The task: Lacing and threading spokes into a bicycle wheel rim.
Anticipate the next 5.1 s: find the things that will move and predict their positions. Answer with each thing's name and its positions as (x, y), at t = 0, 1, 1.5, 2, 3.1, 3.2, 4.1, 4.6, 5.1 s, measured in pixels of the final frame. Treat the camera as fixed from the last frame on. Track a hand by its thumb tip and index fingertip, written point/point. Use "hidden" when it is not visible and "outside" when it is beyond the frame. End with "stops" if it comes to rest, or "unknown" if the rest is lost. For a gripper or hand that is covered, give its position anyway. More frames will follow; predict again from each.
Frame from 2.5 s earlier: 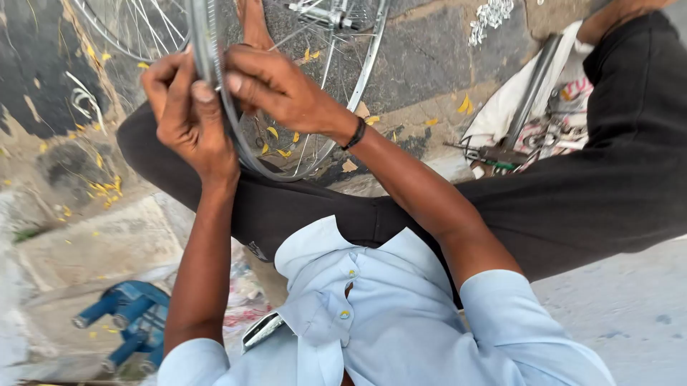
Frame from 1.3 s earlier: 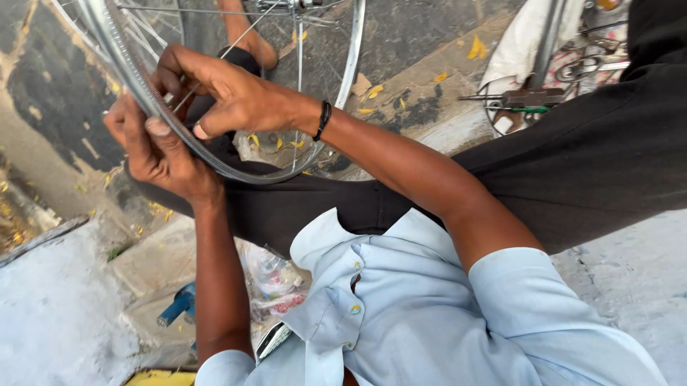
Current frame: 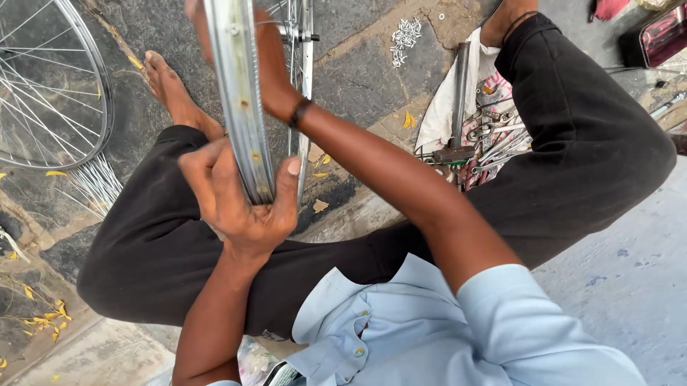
partly laced silver bicycle wheel: (268, 64) (267, 100) (282, 107) (271, 109) (303, 168) (296, 134) (239, 45) (246, 87) (223, 164)
left hand: (297, 161)/(245, 136) (284, 154)/(192, 102) (318, 158)/(261, 102) (297, 161)/(225, 98) (313, 194)/(273, 110) (312, 192)/(289, 123) (280, 148)/(230, 110) (312, 157)/(270, 124) (310, 187)/(272, 161)
right hand: (205, 35)/(214, 42) (306, 67)/(298, 61) (280, 122)/(286, 108) (274, 103)/(295, 78) (349, 61)/(334, 59) (289, 112)/(299, 113) (416, 43)/(421, 39) outside (271, 186)/(234, 168)

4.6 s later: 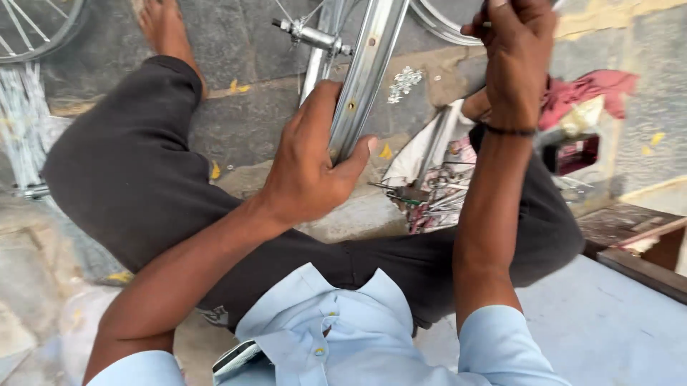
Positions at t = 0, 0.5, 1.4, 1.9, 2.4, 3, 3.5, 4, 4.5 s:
partly laced silver bicycle wheel: (349, 59) (303, 115) (291, 117) (303, 109) (314, 118) (310, 128) (309, 116) (301, 110) (363, 132)
small silver spoke nipple: hidden (340, 151) (333, 151) (300, 149) (269, 148) hidden hidden hidden hidden
left hand: (371, 144)/(353, 99) (358, 171)/(346, 132) (356, 168)/(344, 126) (307, 150)/(294, 102) (262, 149)/(265, 107) (229, 159)/(252, 150) (226, 148)/(244, 139) (199, 154)/(220, 147) (322, 192)/(279, 120)
right hand: (494, 2)/(487, 1) (355, 150)/(345, 117) (340, 156)/(346, 140) (315, 137)/(298, 126) (277, 146)/(249, 119) (263, 143)/(241, 139) (255, 131)/(231, 123) (251, 126)/(232, 119) (357, 144)/(376, 117)

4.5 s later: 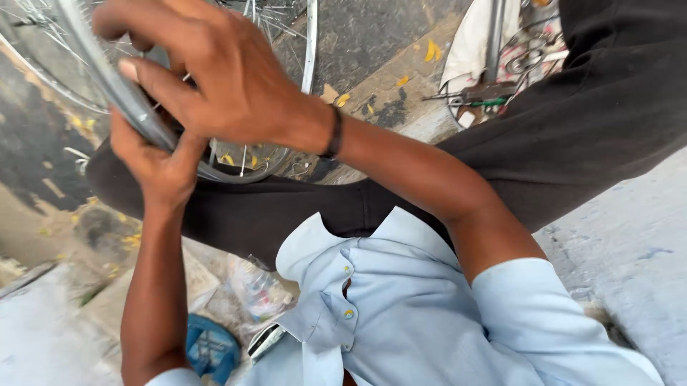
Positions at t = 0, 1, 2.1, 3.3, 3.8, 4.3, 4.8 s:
partly laced silver bicycle wheel: (199, 48) (203, 51) (210, 73) (196, 74) (248, 37) (225, 7) outside
left hand: (205, 129)/(148, 79) (310, 66)/(227, 0) (214, 6)/outside (149, 1)/outside outside (186, 72)/(200, 29) (228, 17)/(187, 18)
right hand: (139, 66)/(122, 28) (219, 38)/(198, 28) (195, 28)/(189, 19) unknown

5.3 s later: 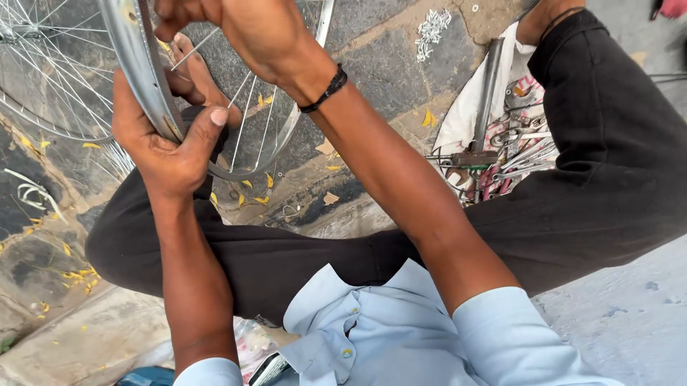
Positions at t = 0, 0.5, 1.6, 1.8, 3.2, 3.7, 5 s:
partly laced silver bicycle wheel: (220, 54) (196, 41) (170, 100) (166, 116) (174, 123) (199, 127) (218, 99)
small silver spoke nipple: hidden hidden (179, 93) (154, 160) (141, 175) (141, 180) hidden
left hand: (221, 108)/(174, 77) (229, 129)/(166, 101) (263, 156)/(200, 111) (263, 161)/(198, 122) (134, 177)/(120, 146) (135, 187)/(113, 149) (109, 83)/(102, 87)

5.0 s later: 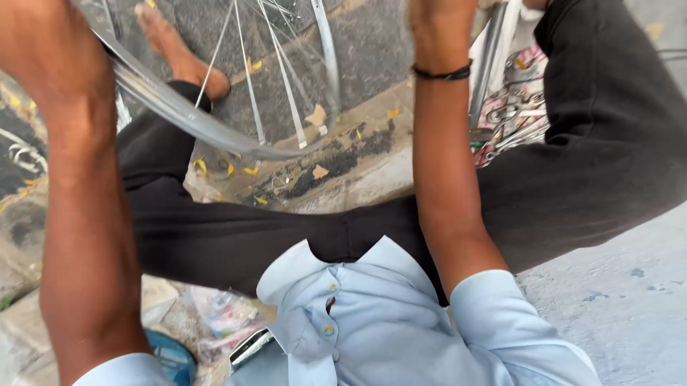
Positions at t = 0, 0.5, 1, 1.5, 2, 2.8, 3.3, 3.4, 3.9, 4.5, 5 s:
partly laced silver bicycle wheel: (220, 43) (163, 32) (125, 25) outside (107, 12) outside outside outside outside outside outside

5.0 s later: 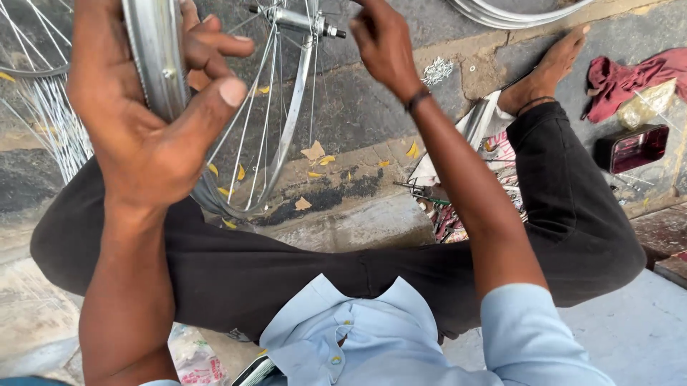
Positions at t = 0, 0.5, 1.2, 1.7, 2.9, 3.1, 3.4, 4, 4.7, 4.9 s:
partly laced silver bicycle wheel: (242, 64) (246, 60) (275, 87) (290, 80) (332, 27) (342, 14) (337, 103) (280, 157) (309, 124) (298, 125)
small silver spoke nipple: hidden hidden hidden hidden hidden hidden (496, 26) (318, 151) (337, 118) (342, 133)
left hand: (236, 81)/(172, 8) (249, 98)/(182, 15) (283, 106)/(247, 5) (318, 124)/(289, 50) unknown
right hand: (358, 19)/(356, 6) outside/(339, 4) (326, 54)/(319, 45) (313, 66)/(315, 67) (434, 88)/(435, 82) (434, 92)/(437, 87) (501, 29)/(500, 32) (339, 146)/(320, 131) (374, 120)/(361, 107) (364, 131)/(345, 100)

